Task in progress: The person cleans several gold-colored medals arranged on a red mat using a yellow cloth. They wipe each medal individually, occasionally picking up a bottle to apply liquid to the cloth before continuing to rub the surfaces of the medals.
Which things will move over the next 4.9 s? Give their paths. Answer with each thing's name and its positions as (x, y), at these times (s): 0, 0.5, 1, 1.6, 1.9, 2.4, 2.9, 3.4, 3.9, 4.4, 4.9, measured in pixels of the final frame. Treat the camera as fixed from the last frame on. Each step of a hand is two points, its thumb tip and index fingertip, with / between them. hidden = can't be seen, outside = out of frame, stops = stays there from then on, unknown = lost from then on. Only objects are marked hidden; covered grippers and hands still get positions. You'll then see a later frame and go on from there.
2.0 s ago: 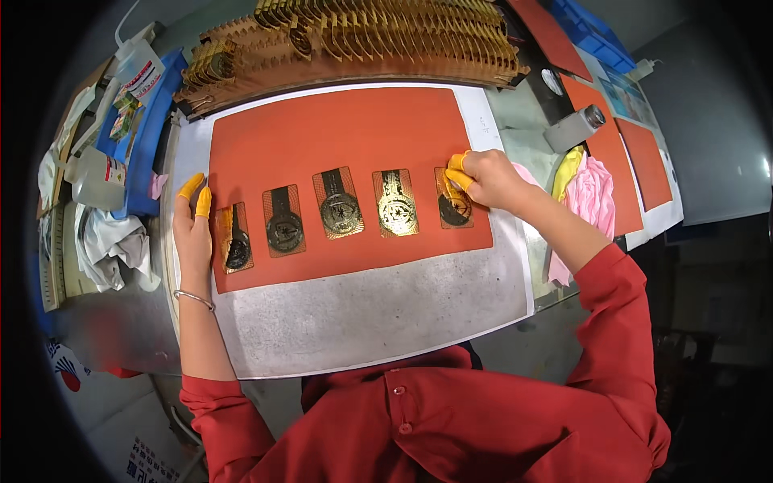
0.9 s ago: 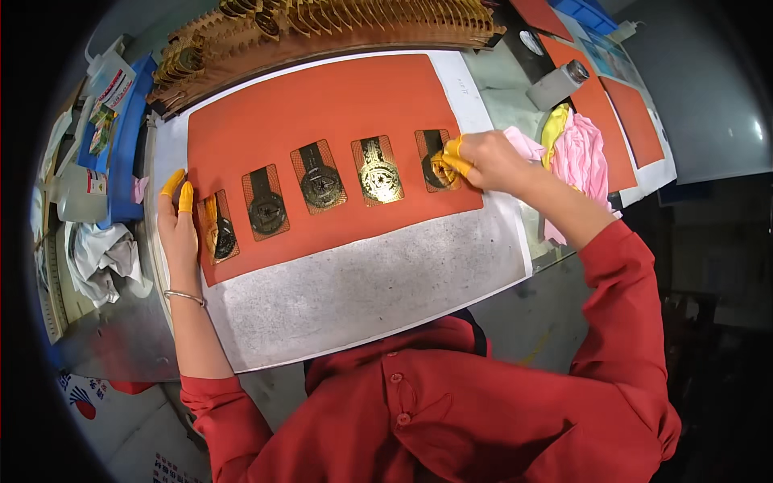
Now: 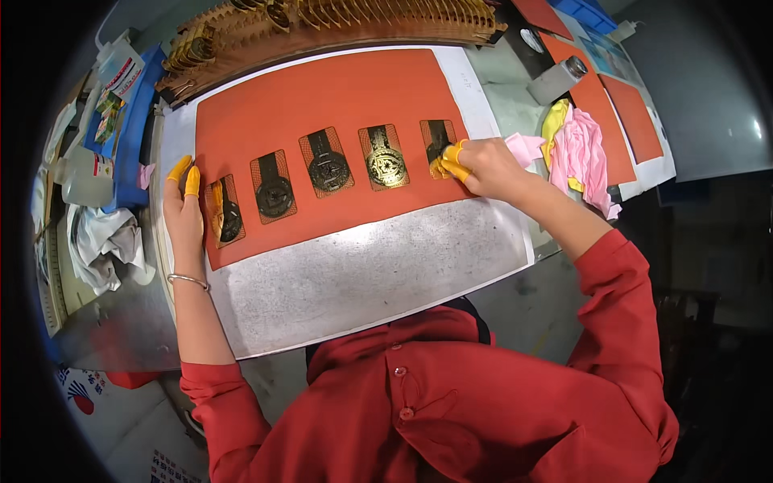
pink wiping cloth: (523, 149) (550, 174) (541, 184) (516, 141) (508, 119) (523, 133) (522, 153) (506, 148) (466, 131) (437, 133) (389, 90)
right hand: (454, 169)/(452, 165) (470, 187)/(473, 183) (465, 156)/(466, 154) (450, 134)/(454, 131) (445, 116)/(446, 113) (441, 134)/(443, 129) (449, 169)/(449, 165) (430, 182)/(434, 178) (395, 170)/(391, 162) (360, 179)/(364, 172) (316, 132)/(321, 125)

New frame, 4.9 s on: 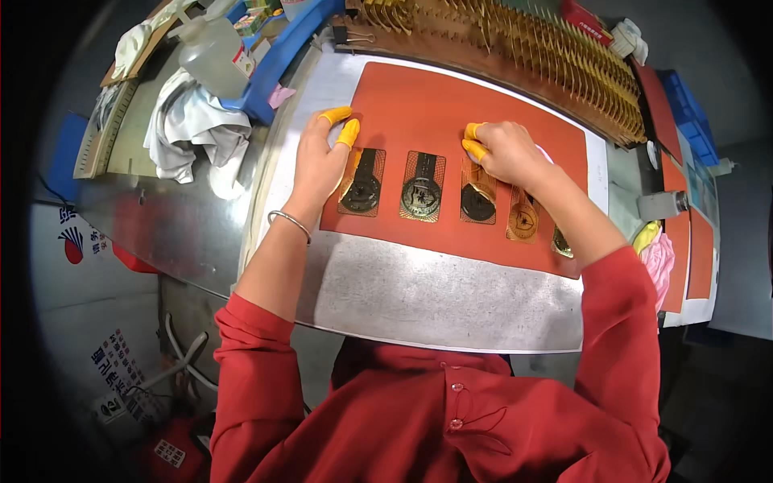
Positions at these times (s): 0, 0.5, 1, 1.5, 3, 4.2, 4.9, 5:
pink wiping cloth: (545, 155) (511, 179) (477, 184) (455, 163) (598, 264) (470, 141) (503, 164) (501, 167)
left hand: (346, 127)/(345, 112) (340, 129)/(340, 114) (339, 122)/(346, 108) (330, 125)/(339, 111) (332, 203)/(326, 144) (329, 191)/(329, 158) (322, 192)/(324, 164) (320, 193)/(323, 164)
right hand: (468, 155)/(473, 151) (425, 187)/(426, 182) (383, 193)/(384, 186) (356, 184)/(356, 180) (594, 206)/(590, 203) (385, 170)/(385, 161) (420, 195)/(421, 187) (417, 203)/(417, 196)

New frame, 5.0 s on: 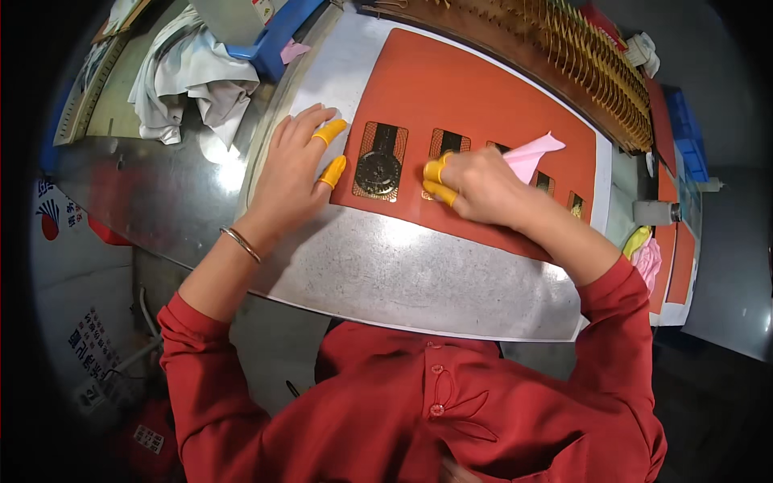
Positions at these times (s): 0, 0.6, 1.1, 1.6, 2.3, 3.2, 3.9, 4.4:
pink wiping cloth: (529, 157) (534, 156) (553, 147) (561, 180) (618, 220) (603, 215) (615, 279) (617, 279)
gold rectangular medal plate: (498, 150) (498, 150) (498, 150) (498, 150) (498, 150) (498, 150) (491, 176) (500, 160)
left hand: (333, 158)/(341, 126) (329, 159)/(334, 129) (325, 155)/(336, 125) (319, 157)/(333, 126) (318, 155)/(330, 126) (310, 158)/(319, 122) (476, 208)/(493, 134) (484, 187)/(499, 113)
right hand: (437, 181)/(438, 173) (453, 188)/(454, 183) (487, 168)/(490, 163) (499, 200)/(500, 194) (552, 189)/(558, 185) (536, 192)/(541, 191) (603, 219)/(600, 219) (604, 219)/(601, 219)

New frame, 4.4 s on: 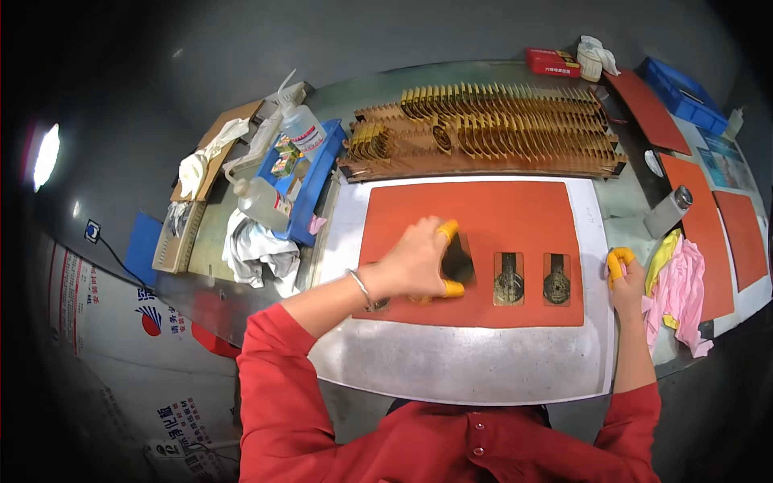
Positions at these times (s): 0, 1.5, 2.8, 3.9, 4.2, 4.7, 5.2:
pink wiping cloth: (647, 308) (647, 308) (613, 295) stops
gold rectangular medal plate: (508, 279) (508, 279) (507, 279) (420, 291) stops
left hand: (455, 284)/(450, 223) (420, 317)/(419, 265) (500, 310)/(499, 249) (412, 313)/(436, 253) (412, 313)/(436, 252) (411, 313)/(432, 256) (416, 312)/(440, 256)

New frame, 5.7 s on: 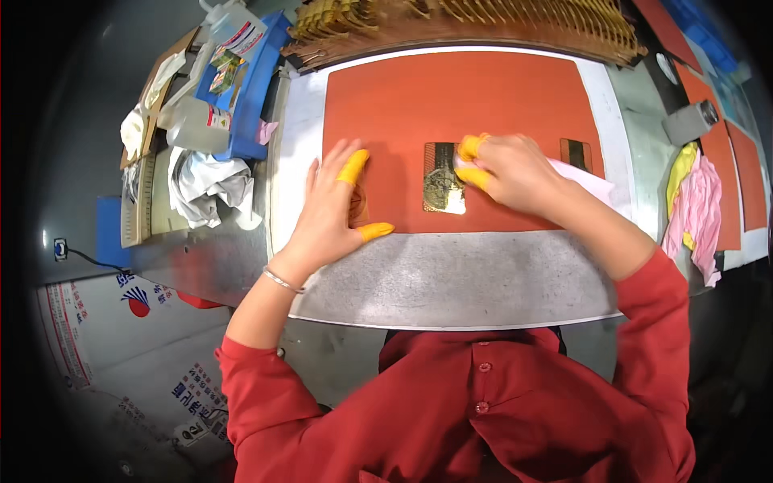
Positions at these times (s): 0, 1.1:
gold rectangular medal plate: (358, 203) (337, 21)
left hand: (383, 226)/(370, 150) (352, 67)/outside
right hand: (471, 169)/(481, 161) (662, 168)/(660, 166)

